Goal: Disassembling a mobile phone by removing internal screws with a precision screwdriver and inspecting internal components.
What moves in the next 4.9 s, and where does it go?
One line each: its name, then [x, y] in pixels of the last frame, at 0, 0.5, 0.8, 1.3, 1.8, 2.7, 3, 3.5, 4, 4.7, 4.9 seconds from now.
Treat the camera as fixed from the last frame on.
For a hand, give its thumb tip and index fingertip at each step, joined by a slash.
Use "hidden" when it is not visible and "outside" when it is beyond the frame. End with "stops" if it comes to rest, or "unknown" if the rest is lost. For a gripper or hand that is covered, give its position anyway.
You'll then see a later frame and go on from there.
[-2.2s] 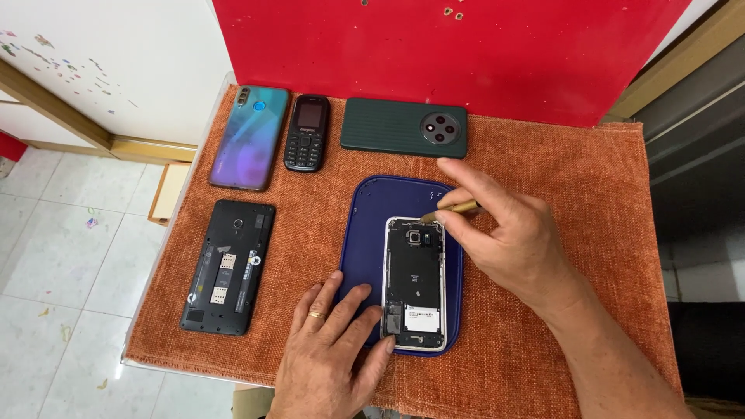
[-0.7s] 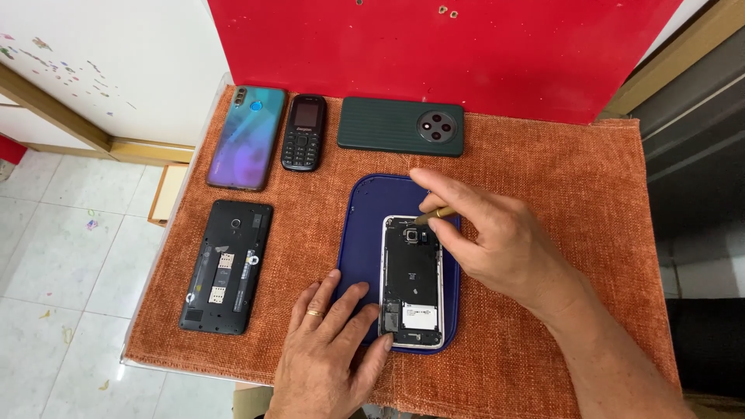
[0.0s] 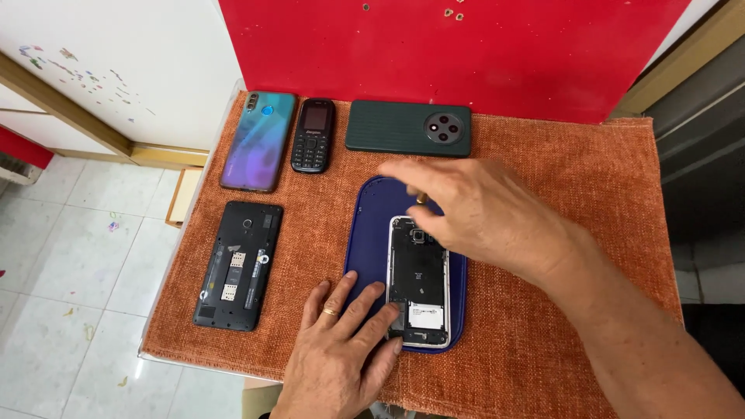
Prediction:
brass precision screwdriver: [421, 199] [426, 200] [427, 201] hidden hidden hidden [426, 202] [429, 203] [430, 202] [437, 196] [439, 194]
right hand: [413, 213]/[381, 164] [406, 202]/[391, 162] [410, 205]/[393, 156] [417, 206]/[394, 167] [408, 210]/[406, 169] [398, 211]/[407, 180] [412, 197]/[394, 172] [403, 202]/[394, 165] [403, 206]/[394, 158] [423, 200]/[397, 153] [429, 198]/[403, 147]

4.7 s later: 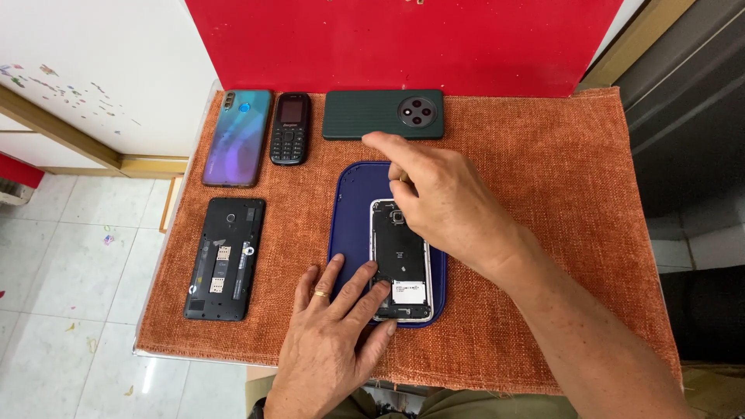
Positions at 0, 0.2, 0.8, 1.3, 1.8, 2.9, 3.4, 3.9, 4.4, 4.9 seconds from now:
brass precision screwdriver: [408, 174] [410, 172] [441, 167] [440, 170] [437, 171] [433, 178] stops
left hand: [393, 321]/[386, 286] [394, 322]/[387, 285] [393, 321]/[386, 286] [394, 321]/[385, 286] [393, 321]/[384, 286] [392, 321]/[385, 284] [394, 322]/[385, 285] [394, 322]/[385, 283] [447, 304]/[427, 246] [435, 286]/[428, 246]
right hand: [395, 180]/[365, 135] [401, 177]/[370, 128] [427, 179]/[406, 137] [425, 179]/[406, 139] [427, 174]/[405, 141] [431, 180]/[410, 141] [415, 187]/[415, 155] [421, 181]/[427, 159] [436, 183]/[417, 161] [415, 171]/[428, 154]

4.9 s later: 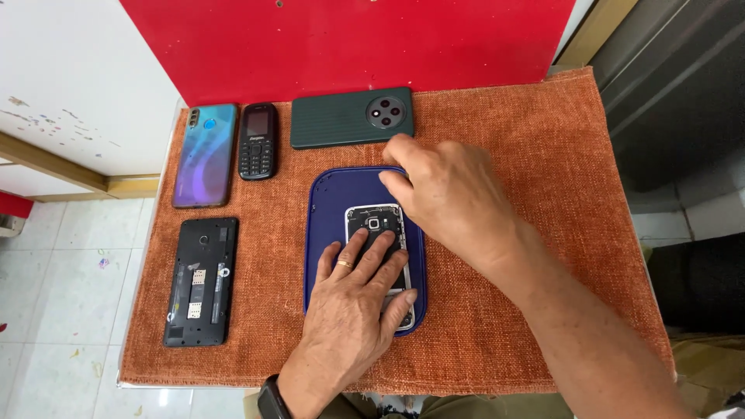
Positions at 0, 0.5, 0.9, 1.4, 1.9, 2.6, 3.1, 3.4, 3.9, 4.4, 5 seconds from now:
brass precision screwdriver: [404, 183] [406, 184] [408, 185] [405, 182] [409, 179] [417, 173] [418, 173] [425, 185] [415, 192] [414, 194] [413, 198]
left hand: [413, 292]/[404, 251] [412, 293]/[403, 255] [409, 293]/[398, 260] [398, 282]/[398, 256] stops
right hand: [381, 177]/[393, 158] [397, 178]/[369, 143] [393, 186]/[366, 136] [396, 195]/[358, 144] [409, 195]/[369, 140] [406, 184]/[378, 132] [407, 183]/[379, 134] [406, 189]/[377, 142] [403, 192]/[372, 159] [399, 193]/[372, 159] [400, 199]/[370, 165]

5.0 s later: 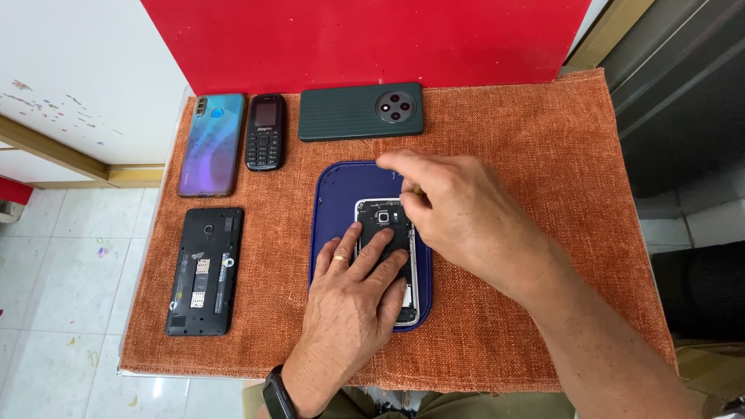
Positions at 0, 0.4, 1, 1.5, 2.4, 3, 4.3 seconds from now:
right hand: [408, 194]/[379, 159] [392, 202]/[393, 161] [396, 203]/[391, 169] [410, 210]/[402, 184] [390, 204]/[375, 163] [390, 192]/[374, 167] [407, 203]/[371, 181]

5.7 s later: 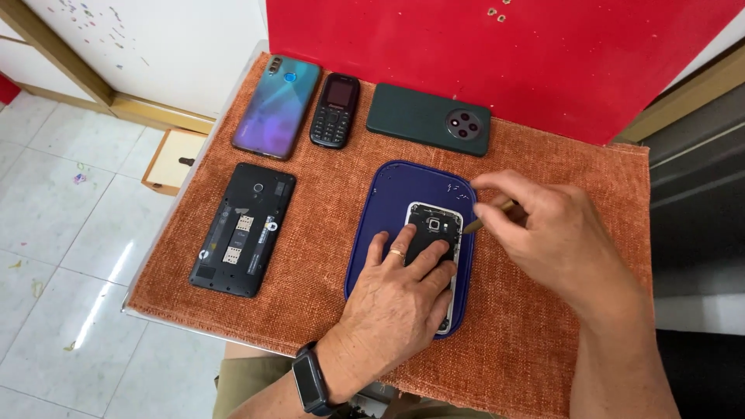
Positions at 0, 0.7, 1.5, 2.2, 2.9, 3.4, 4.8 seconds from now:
left hand: [450, 292]/[453, 266] [450, 293]/[454, 265] [435, 301]/[438, 270] [374, 267]/[388, 244] [406, 295]/[423, 280] stops
right hand: [479, 210]/[471, 187] [476, 227]/[453, 186] [484, 219]/[459, 183] [487, 222]/[460, 184] [481, 211]/[477, 180] [479, 221]/[452, 196] [480, 216]/[463, 185]

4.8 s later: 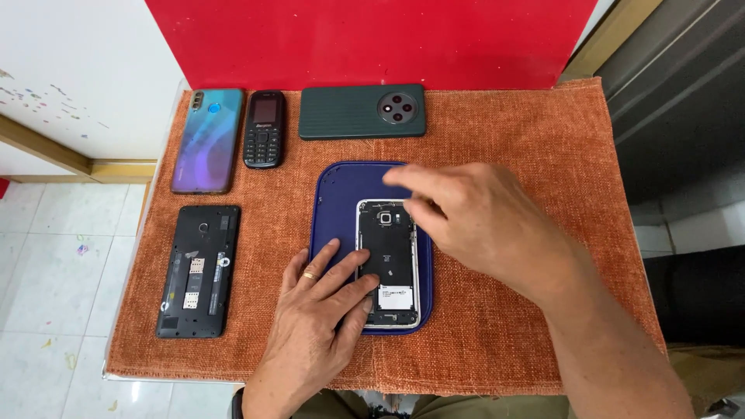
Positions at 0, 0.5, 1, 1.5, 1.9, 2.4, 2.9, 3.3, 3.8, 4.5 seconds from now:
right hand: [411, 204]/[385, 177] [413, 212]/[375, 192] [415, 195]/[398, 169] [418, 198]/[388, 183] [414, 194]/[402, 162] [414, 201]/[386, 185] [414, 212]/[384, 191] [412, 197]/[391, 160] [412, 202]/[369, 169] [407, 211]/[366, 180]

